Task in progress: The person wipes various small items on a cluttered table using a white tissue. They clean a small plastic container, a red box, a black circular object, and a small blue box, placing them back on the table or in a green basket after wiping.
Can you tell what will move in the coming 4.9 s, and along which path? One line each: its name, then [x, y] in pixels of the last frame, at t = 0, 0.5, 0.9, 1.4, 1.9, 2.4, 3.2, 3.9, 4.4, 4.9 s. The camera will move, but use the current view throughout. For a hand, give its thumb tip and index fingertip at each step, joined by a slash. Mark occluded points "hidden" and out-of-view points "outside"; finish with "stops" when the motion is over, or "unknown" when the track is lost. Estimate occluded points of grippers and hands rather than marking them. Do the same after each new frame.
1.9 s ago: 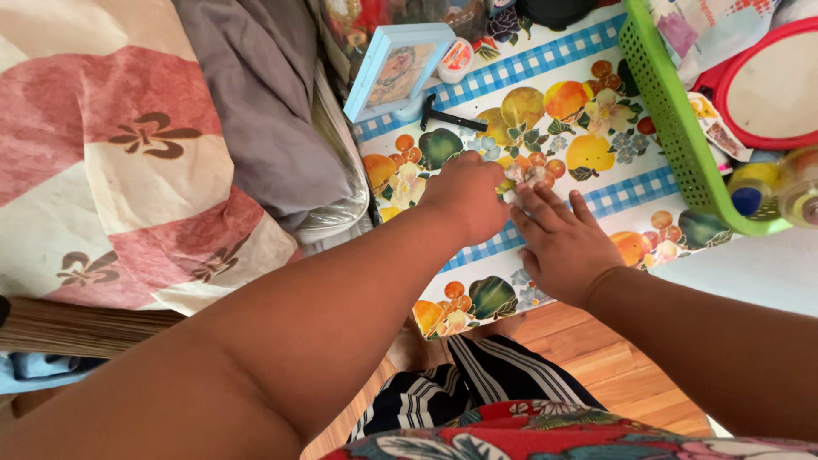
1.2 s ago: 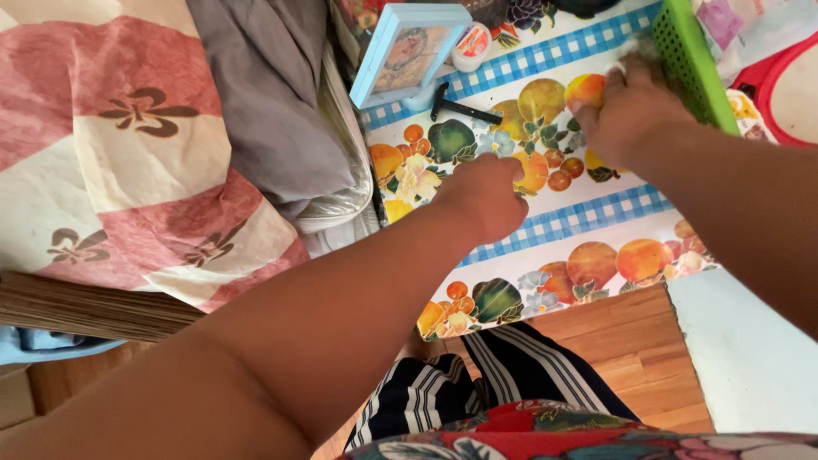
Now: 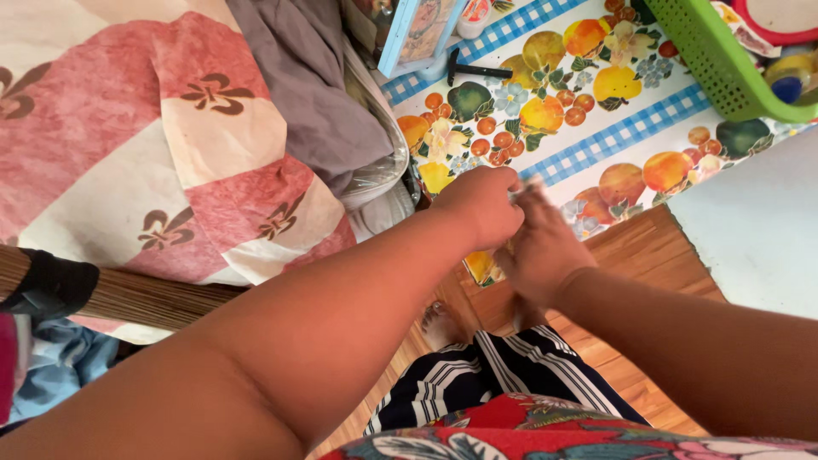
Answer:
crumpled white tissue: [527, 189] [615, 163] [531, 201] [661, 168] [703, 172] [757, 177] [788, 164] [689, 113] [667, 114] [670, 113]
green plastic basket of toiletries: [741, 51] [741, 51] [741, 51] [741, 51] [725, 4] outside [605, 106] [543, 152] [617, 114] [617, 114]
left hand: [511, 211]/[511, 187] [503, 216]/[503, 190] [520, 218]/[519, 194] [618, 174]/[609, 153] [737, 67]/[698, 70] [723, 66]/[711, 56] [546, 183]/[536, 163] [454, 155]/[422, 138] [723, 38]/[735, 7] [674, 85]/[677, 68]
right hand: [499, 251]/[522, 232] [590, 209]/[607, 172] [538, 257]/[536, 213] [675, 197]/[648, 181] [707, 174]/[699, 164] [767, 175]/[756, 166] [798, 147]/[805, 137] [689, 126]/[690, 115] [681, 138]/[658, 127] [672, 140]/[661, 127]

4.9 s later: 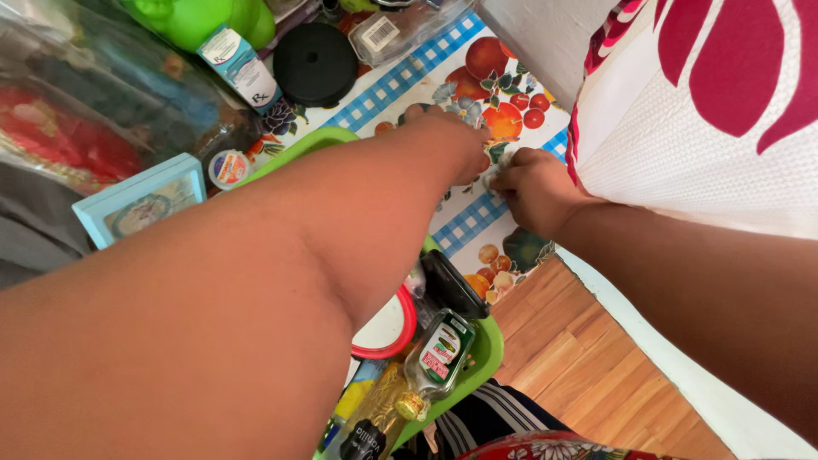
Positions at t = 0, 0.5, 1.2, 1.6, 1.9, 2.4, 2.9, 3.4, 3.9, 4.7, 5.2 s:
crumpled white tissue: [500, 170] hidden hidden [497, 48] [425, 69] [460, 37] [472, 11] [582, 92] [514, 210] [555, 255] [580, 281]
green plastic basket of toiletries: [390, 326] [390, 326] [390, 326] [390, 326] [390, 326] [390, 326] [390, 326] [390, 326] [343, 301] [385, 257] [453, 190]
left hand: [474, 163]/[481, 138] [462, 152]/[459, 127] [445, 150]/[454, 133] [443, 161]/[458, 132] [443, 165]/[451, 154] [440, 168]/[447, 153] [442, 162]/[446, 148] [447, 149]/[450, 131] [398, 193]/[397, 168] [331, 270]/[314, 247] [381, 189]/[375, 161]
right hand: [510, 194]/[496, 185] [482, 181]/[474, 176] [468, 154]/[466, 141] [498, 47]/[500, 46] [442, 100]/[432, 87] [479, 88]/[473, 69] [470, 62]/[473, 23] [561, 143]/[580, 102] [515, 254]/[513, 210] [549, 259]/[546, 245] [584, 300]/[581, 284]

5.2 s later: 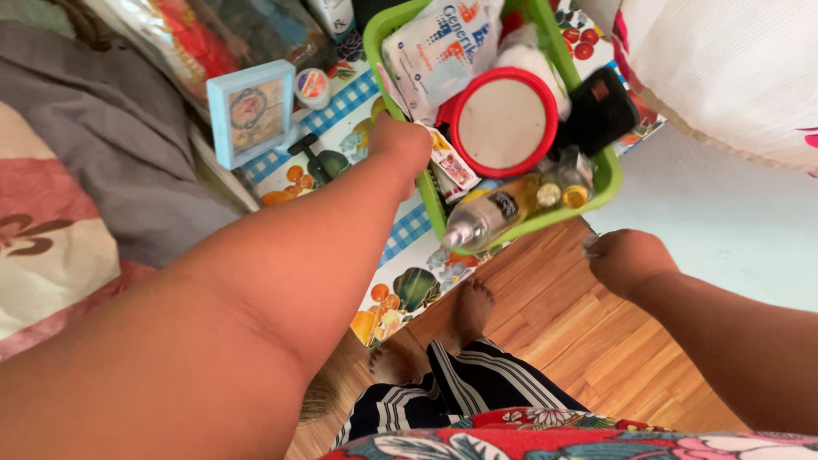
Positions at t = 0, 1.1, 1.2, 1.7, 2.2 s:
crumpled white tissue: [589, 243] [462, 181] [472, 159] [476, 169] [476, 168]
green plastic basket of toiletries: [492, 112] [560, 81] [560, 81] [560, 81] [558, 69]
left hand: [419, 133]/[414, 112] [426, 156]/[429, 158] [409, 177]/[412, 178] [405, 177]/[409, 182] [511, 71]/[507, 80]
right hand: [592, 259]/[589, 247] [470, 197]/[472, 190] [473, 178]/[478, 168] [475, 160]/[472, 163] [476, 153]/[481, 153]

